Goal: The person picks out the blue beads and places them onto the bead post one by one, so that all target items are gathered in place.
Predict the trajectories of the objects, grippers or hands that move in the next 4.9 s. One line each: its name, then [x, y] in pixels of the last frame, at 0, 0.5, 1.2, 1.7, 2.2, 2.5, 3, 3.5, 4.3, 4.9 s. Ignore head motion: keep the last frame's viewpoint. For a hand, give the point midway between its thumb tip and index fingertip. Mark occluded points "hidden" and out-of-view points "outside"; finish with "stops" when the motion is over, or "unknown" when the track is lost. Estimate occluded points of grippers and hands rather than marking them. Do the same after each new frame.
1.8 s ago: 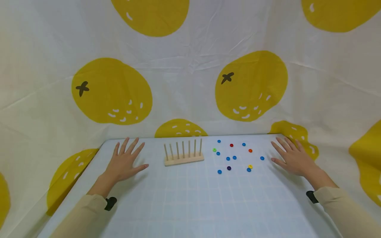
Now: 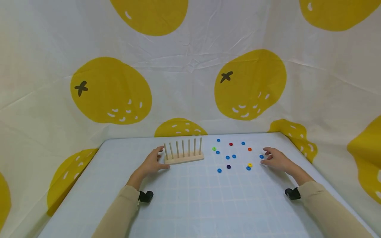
blue bead: [261, 157] [261, 157] [259, 159] [256, 158] [247, 151] [242, 149] [231, 149] [220, 148] [203, 149] [191, 148]
right hand: [263, 157] [261, 159] [261, 161] [257, 160] [247, 154] [242, 151] [231, 150] [219, 151] [202, 152] [189, 151]

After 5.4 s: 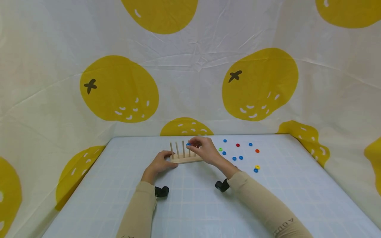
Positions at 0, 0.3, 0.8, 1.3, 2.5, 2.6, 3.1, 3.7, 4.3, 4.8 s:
blue bead: [188, 144] [183, 143] [177, 139] [172, 139] [171, 142] [171, 144] [171, 144] [171, 144] [173, 158] [173, 158]
right hand: [186, 147] [181, 146] [175, 141] [171, 141] [169, 145] stops

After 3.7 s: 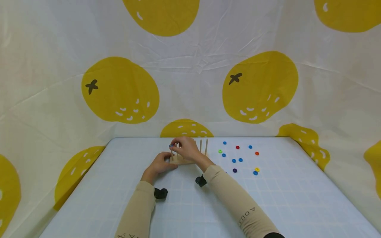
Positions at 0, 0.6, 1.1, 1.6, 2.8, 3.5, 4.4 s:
blue bead: [171, 145] [173, 159] stops
right hand: [169, 148] [169, 147] [170, 146] [173, 144] [213, 148] [244, 147] [252, 148]

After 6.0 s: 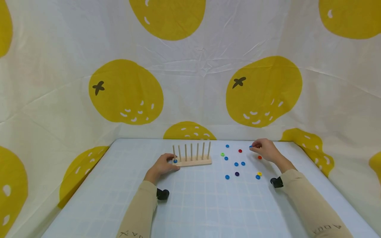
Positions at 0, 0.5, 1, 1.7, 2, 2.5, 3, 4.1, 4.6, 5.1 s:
blue bead: [251, 147] [247, 147] [240, 146] [231, 148] [226, 149] [215, 149] [205, 148] [181, 145] [176, 144] [175, 144]
right hand: [251, 149] [248, 150] [241, 149] [231, 151] [226, 152] [215, 152] [203, 152] [180, 147] [174, 147] [173, 147]

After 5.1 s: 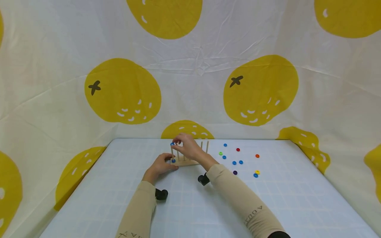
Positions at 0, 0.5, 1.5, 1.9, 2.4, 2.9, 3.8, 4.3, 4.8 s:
blue bead: [173, 143] [172, 145] [172, 147] [173, 159] stops
right hand: [171, 146] [169, 147] [170, 149] [172, 148] [179, 145] [195, 146] [232, 156] [252, 170] [257, 178]

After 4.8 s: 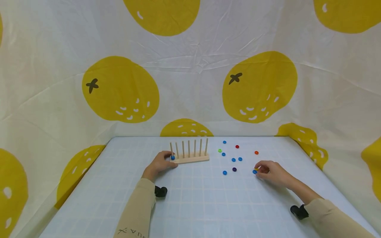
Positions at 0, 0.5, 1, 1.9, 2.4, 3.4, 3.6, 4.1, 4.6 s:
blue bead: [255, 172] [255, 173] [254, 173] [234, 160] [225, 156] [209, 153] [205, 152] [195, 149] [187, 145]
right hand: [256, 175] [256, 177] [254, 177] [234, 164] [224, 160] [208, 156] [205, 155] [194, 152] [185, 148]

